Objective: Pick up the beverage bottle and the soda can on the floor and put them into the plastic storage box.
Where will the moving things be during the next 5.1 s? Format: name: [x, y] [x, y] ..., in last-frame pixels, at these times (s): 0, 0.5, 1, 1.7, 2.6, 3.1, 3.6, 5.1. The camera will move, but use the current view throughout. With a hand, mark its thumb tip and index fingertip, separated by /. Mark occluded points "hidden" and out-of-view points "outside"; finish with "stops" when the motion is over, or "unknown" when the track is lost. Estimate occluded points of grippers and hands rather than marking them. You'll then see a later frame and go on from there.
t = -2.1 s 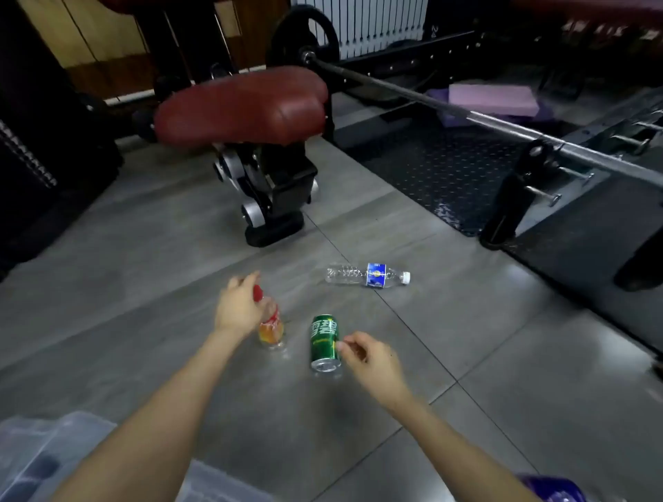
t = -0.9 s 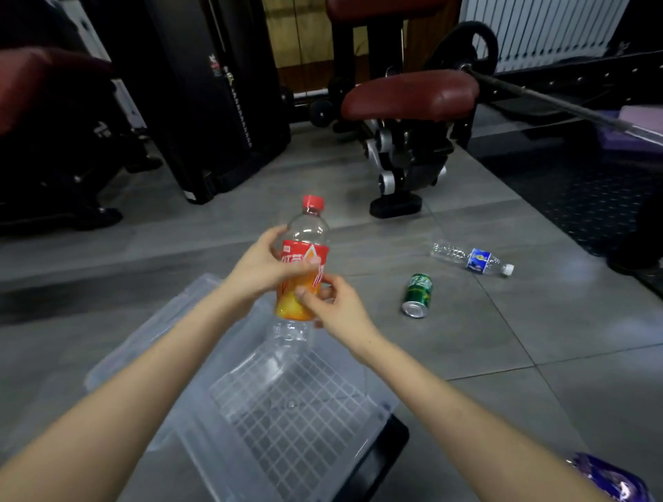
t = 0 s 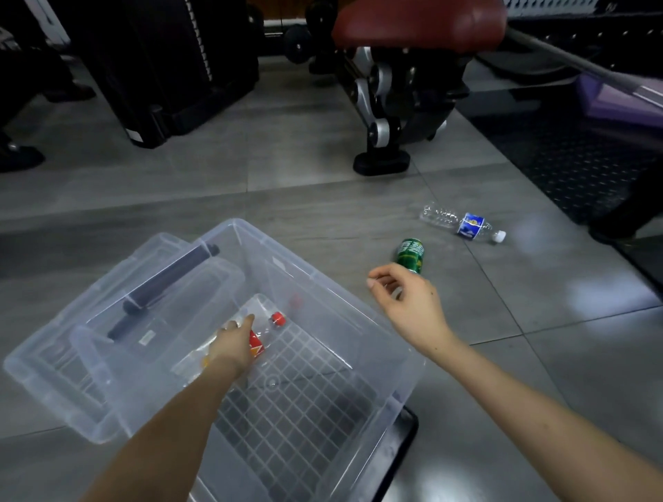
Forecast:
red-capped iced tea bottle with red and orange label: [247, 347] [225, 334] stops
clear bottle with purple label and cap: outside outside outside [536, 303] [249, 348] [258, 346] [267, 322] [267, 322]
clear bottle with blue label and white cap: [463, 224] [463, 224] [463, 224] [463, 224] [463, 224] [463, 224] [463, 224] [502, 204]
left hand: [256, 348]/[250, 313] [315, 225]/[312, 214] [473, 266]/[467, 251] [514, 292]/[496, 263] [256, 366]/[242, 333] [263, 349]/[241, 323] [406, 217]/[398, 195] [522, 209]/[505, 202]
right hand: [369, 280]/[368, 279] [433, 273]/[435, 272] [527, 405]/[509, 362] [519, 269]/[550, 257] [342, 314]/[350, 294] [347, 295]/[352, 285] [450, 246]/[457, 243] [520, 241]/[505, 259]

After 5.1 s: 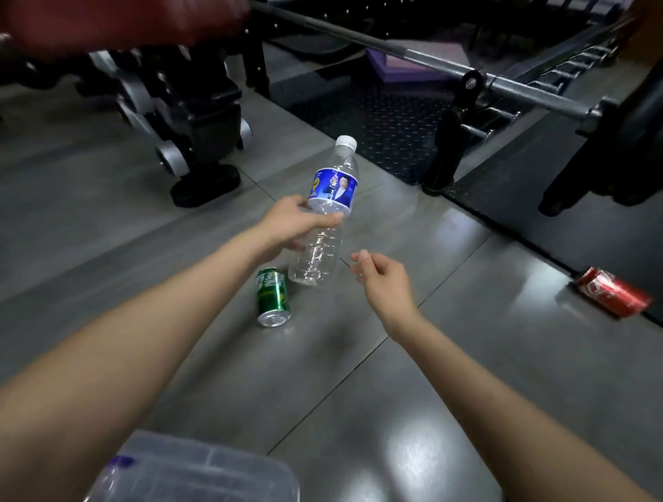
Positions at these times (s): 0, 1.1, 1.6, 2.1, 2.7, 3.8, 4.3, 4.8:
clear bottle with blue label and white cap: [326, 212] outside outside outside stops
green soda can: [272, 296] [272, 296] [272, 296] [272, 301] [309, 279] outside outside outside
left hand: [344, 216]/[328, 209] outside outside [275, 289]/[260, 284] [328, 283]/[303, 255] outside outside/[108, 475] [603, 311]/[580, 281]
right hand: [358, 250]/[353, 271] [231, 496]/[232, 453] [267, 446]/[265, 416] [354, 375]/[354, 350] [347, 340]/[353, 322] [251, 482]/[243, 443] [384, 435]/[367, 402] outside

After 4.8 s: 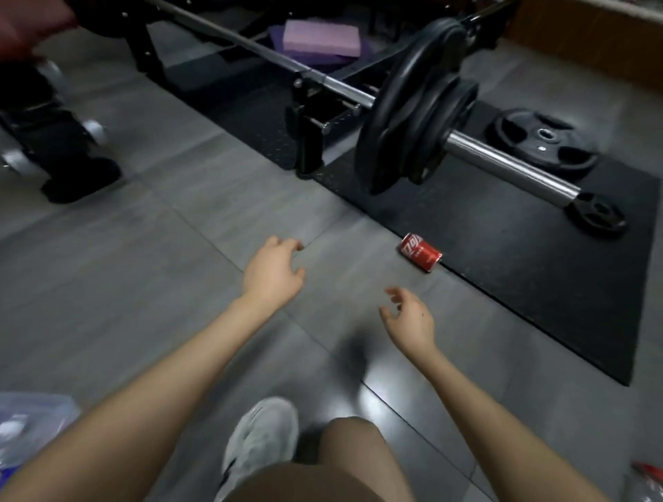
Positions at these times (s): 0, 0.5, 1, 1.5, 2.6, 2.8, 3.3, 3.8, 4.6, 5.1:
red cola can: [420, 252] [418, 249] [401, 246] [291, 246] [12, 468] [34, 467] [29, 474] stops
left hand: [302, 266]/[300, 247] [389, 250]/[383, 248] [408, 234]/[401, 237] [303, 248]/[276, 221] [29, 459]/outside [55, 458]/[26, 446] outside outside outside outside
right hand: [382, 308]/[387, 291] [420, 263]/[438, 244] [394, 256]/[415, 246] [284, 268]/[304, 249] [77, 405]/[101, 386] [68, 426]/[108, 394] outside/[211, 471] outside outside outside

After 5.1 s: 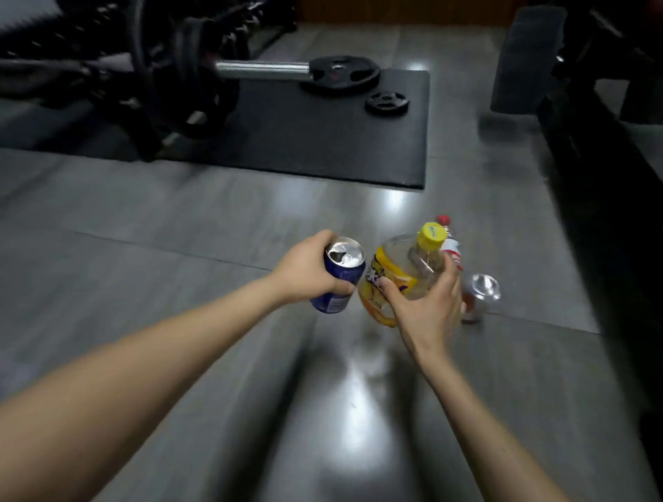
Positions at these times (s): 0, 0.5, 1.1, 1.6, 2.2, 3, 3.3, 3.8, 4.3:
blue Pepsi can: [338, 274] outside outside outside outside hidden hidden hidden hidden
large yellow-capped iced tea bottle: [400, 275] [2, 303] outside outside outside stops
red-capped water bottle with red and white label: [450, 246] [450, 246] [450, 246] [450, 246] [450, 246] [450, 246] [450, 246] [450, 246] [432, 259]
left hand: [353, 287]/[342, 242] outside outside outside outside [74, 250]/[82, 248] [338, 256]/[332, 260] [442, 259]/[418, 255] [452, 267]/[427, 255]
right hand: [380, 278]/[439, 253] [22, 300]/[97, 246] outside outside outside [165, 299]/[187, 298] [418, 315]/[435, 312] [460, 295]/[489, 269] [461, 296]/[485, 276]

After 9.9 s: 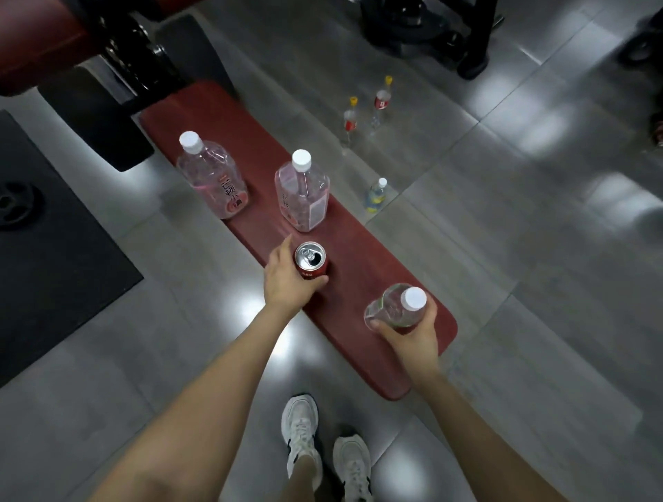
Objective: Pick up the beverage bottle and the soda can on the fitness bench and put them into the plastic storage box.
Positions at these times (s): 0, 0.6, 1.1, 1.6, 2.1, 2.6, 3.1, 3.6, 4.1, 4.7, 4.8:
red cola can with open top: [310, 261] [297, 277] outside outside hidden outside outside outside outside hidden hidden
clear bottle with green label and white cap: [395, 307] [376, 301] outside outside outside outside outside outside outside hidden hidden
left hand: [328, 278]/[289, 236] [318, 291]/[294, 267] outside outside unknown
right hand: [369, 325]/[412, 290] [354, 313]/[386, 277] outside/[294, 447] outside outside outside outside outside outside unknown

